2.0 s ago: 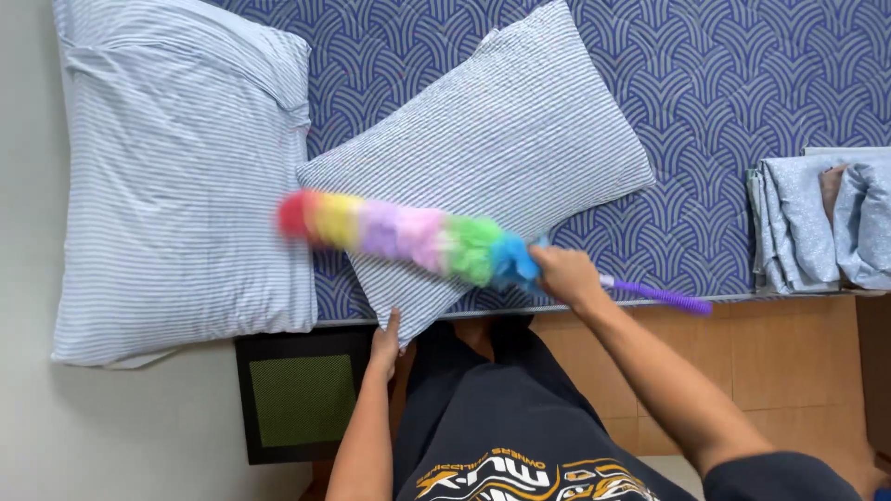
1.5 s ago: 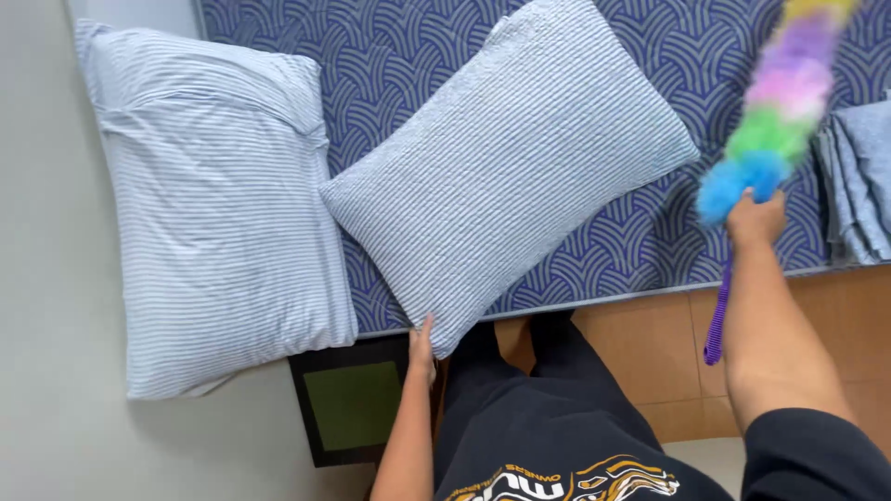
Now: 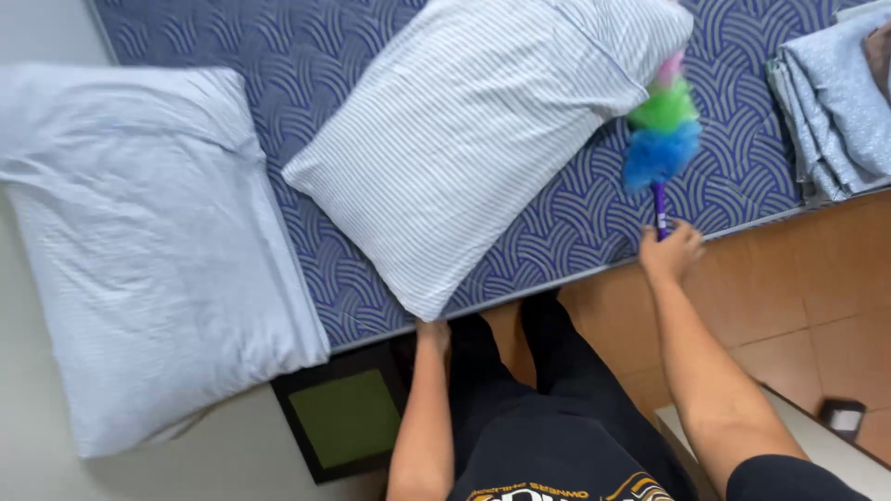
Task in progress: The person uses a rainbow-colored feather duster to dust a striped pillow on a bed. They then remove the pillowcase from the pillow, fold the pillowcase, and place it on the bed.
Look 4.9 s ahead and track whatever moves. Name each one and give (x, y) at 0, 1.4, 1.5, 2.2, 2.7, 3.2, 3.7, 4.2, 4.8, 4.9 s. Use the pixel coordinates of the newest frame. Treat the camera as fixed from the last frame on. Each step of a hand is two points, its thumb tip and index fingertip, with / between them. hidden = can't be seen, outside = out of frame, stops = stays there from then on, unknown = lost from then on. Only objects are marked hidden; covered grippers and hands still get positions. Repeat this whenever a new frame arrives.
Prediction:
rainbow feather duster: (664, 122) (562, 159) (410, 287) (391, 303) (509, 63) (538, 33) (484, 62) (412, 174) (418, 168) (554, 101)
white pillow: (473, 132) (439, 162) (445, 156) (441, 160) (455, 174) (416, 190) (388, 205) (398, 244) (378, 245) (367, 239)
blue striped pillowcase: (473, 132) (439, 162) (445, 156) (441, 160) (455, 174) (416, 190) (388, 205) (398, 244) (378, 245) (367, 239)
left hand: (422, 292)/(425, 285) (339, 292)/(362, 258) (342, 295)/(364, 263) (398, 323)/(399, 313) (375, 296)/(368, 303) (339, 260)/(335, 239) (308, 236)/(282, 203) (244, 272)/(228, 241) (194, 273)/(223, 237) (176, 287)/(213, 247)
right hand: (648, 226)/(679, 219) (626, 280)/(622, 268) (555, 321)/(566, 318) (481, 267)/(493, 259) (552, 173)/(561, 122) (613, 111)/(610, 74) (609, 160)/(598, 124) (570, 210)/(557, 190) (557, 215)/(549, 195) (610, 184)/(611, 179)

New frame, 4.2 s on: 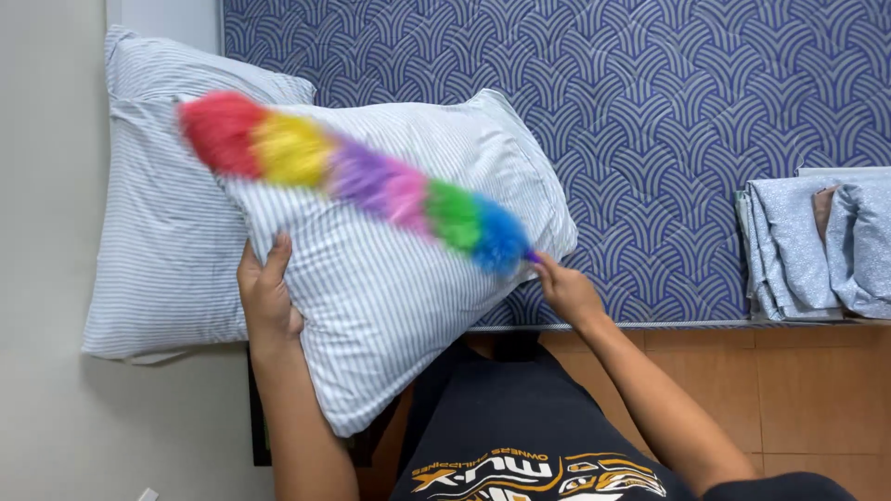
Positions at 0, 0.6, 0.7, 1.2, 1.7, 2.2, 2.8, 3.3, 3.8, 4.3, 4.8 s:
rainbow feather duster: (425, 206) (424, 210) (544, 189) (472, 286) (603, 222) (625, 212) (670, 191) stops
white pillow: (397, 250) (383, 249) (376, 242) (375, 199) (370, 224) (369, 233) (368, 241) (462, 229) (480, 244) (490, 251) (484, 247)
blue striped pillowcase: (397, 250) (383, 249) (376, 242) (375, 199) (370, 224) (369, 233) (368, 241) (456, 228) (477, 243) stops
left hand: (285, 237)/(279, 214) (250, 228)/(273, 211) (235, 235)/(264, 216) (234, 179)/(268, 159) (216, 229)/(240, 202) (220, 260)/(239, 236) (247, 266)/(251, 248) (304, 255)/(285, 249) (512, 296)/(503, 294) (496, 281)/(510, 283) (510, 299)/(496, 310)
right hand: (539, 267)/(534, 249) (528, 267)/(526, 251) (579, 257)/(582, 254) (546, 344)/(546, 333) (595, 304)/(592, 299) (654, 278)/(657, 277) (499, 229)/(516, 223) (456, 286)/(474, 310) (506, 329)/(503, 322) (591, 320)/(621, 307) (587, 321)/(606, 328)

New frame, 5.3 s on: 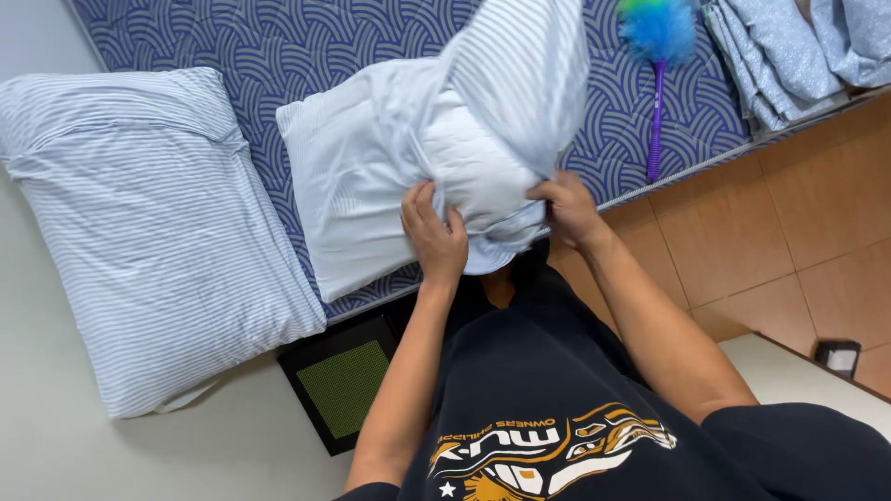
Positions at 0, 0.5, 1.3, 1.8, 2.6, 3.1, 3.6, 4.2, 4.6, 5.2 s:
white pillow: (452, 153) (383, 162) (408, 179) (332, 186) (344, 179) (263, 218) (276, 266) (320, 245) (212, 283) (138, 353)
blue striped pillowcase: (418, 132) (407, 113) (419, 115) (349, 114) (349, 52) (265, 140) (268, 160) (368, 182) (318, 233) (293, 249)
left hand: (450, 207)/(425, 188) (451, 201)/(407, 203) (427, 238)/(421, 257) (351, 214)/(327, 227) (309, 249)/(295, 249) (276, 217)/(188, 202) (300, 283)/(282, 275) (323, 280)/(297, 268) (174, 330)/(103, 330) (107, 380)/(64, 349)
right hand: (531, 191)/(515, 174) (463, 191)/(457, 195) (530, 172)/(538, 143) (424, 157)/(426, 140) (451, 79)/(469, 74) (300, 178)/(312, 157) (278, 148)/(256, 90) (333, 71)/(334, 61) (278, 196)/(282, 165) (220, 156)/(228, 121)

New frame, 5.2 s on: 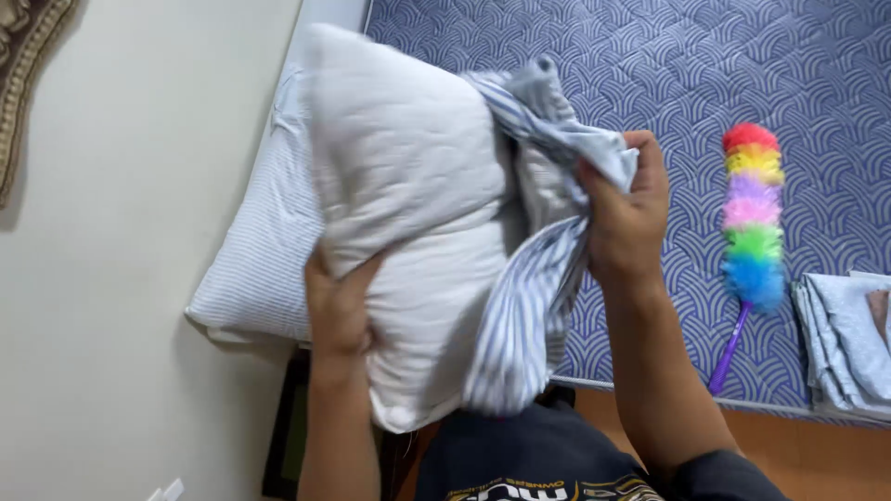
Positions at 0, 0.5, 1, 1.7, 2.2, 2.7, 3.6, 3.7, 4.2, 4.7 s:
white pillow: (425, 237) (551, 237) (542, 246) (501, 223) (488, 238) (525, 266) (507, 261) (500, 253) (507, 242) (499, 269)
blue striped pillowcase: (543, 237) (564, 233) (549, 238) (557, 224) (555, 223) (546, 245) (523, 236) (531, 245) (528, 243) (529, 277)
left hand: (385, 243)/(373, 210) (460, 354)/(436, 337) (474, 329)/(460, 344) (424, 274)/(434, 280) (405, 281)/(407, 281) (428, 375)/(424, 373) (380, 286)/(369, 294) (404, 325)/(397, 341) (401, 303)/(424, 302) (393, 297)/(401, 297)
right hand: (581, 160)/(603, 147) (523, 352)/(527, 315) (492, 324)/(510, 285) (530, 270)/(555, 256) (584, 281)/(608, 267) (519, 302)/(541, 274) (541, 232)/(554, 224) (607, 254)/(636, 247) (631, 277)/(616, 288) (668, 330)/(677, 343)

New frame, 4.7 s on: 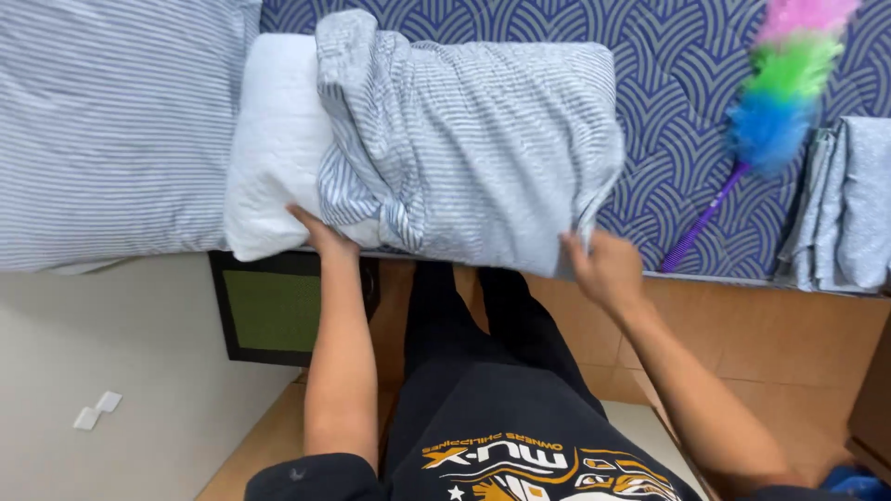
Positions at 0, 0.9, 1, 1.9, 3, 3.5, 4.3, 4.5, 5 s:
white pillow: (418, 150) (415, 170) (419, 182) (431, 164) (433, 156) (427, 174) (315, 195) (300, 193) (330, 186)
blue striped pillowcase: (466, 150) (479, 175) (483, 196) (521, 166) (537, 164) (516, 189) (459, 206) (535, 203) (600, 226)
left hand: (275, 207)/(298, 193) (341, 73)/(330, 54) (351, 89)/(341, 87) (330, 226)/(302, 251) (373, 221)/(348, 261) (386, 56)/(368, 21) (292, 223)/(267, 214) (287, 221)/(255, 226) (310, 187)/(263, 198)
right hand: (640, 225)/(649, 237) (627, 81)/(604, 73) (626, 128)/(604, 126) (621, 229)/(630, 232) (607, 239)/(656, 223) (569, 252)/(570, 246) (565, 206)/(606, 201) (763, 160)/(749, 184) outside/(876, 199)

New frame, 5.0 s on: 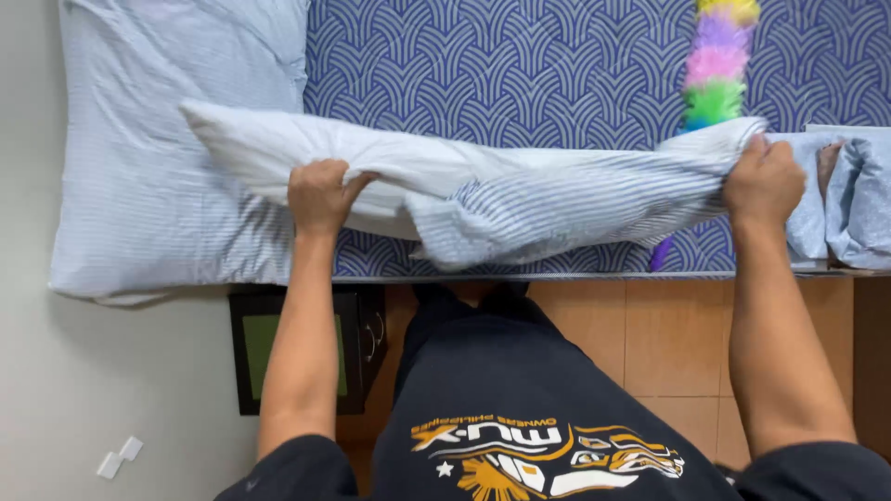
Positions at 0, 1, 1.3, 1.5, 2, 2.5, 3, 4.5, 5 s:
white pillow: (390, 174) (405, 190) (399, 177) (402, 180) (434, 178) (440, 196) (437, 131) (419, 108) (419, 108)
blue striped pillowcase: (585, 206) (575, 218) (619, 202) (576, 203) (663, 168) (652, 215) (724, 156) (512, 212) (575, 225)
left hand: (377, 173)/(339, 185) (500, 198)/(458, 199) (466, 174)/(428, 188) (468, 174)/(433, 190) (453, 168)/(419, 185) (424, 185)/(414, 192) (366, 75)/(356, 89) (411, 156)/(387, 145) (539, 217)/(532, 144)
right hand: (771, 146)/(764, 156) (674, 166)/(684, 196) (723, 154)/(726, 187) (716, 150)/(715, 171) (804, 117)/(800, 136) (722, 170)/(740, 178) (844, 98)/(870, 87) (621, 223)/(618, 220) (663, 245)/(658, 230)

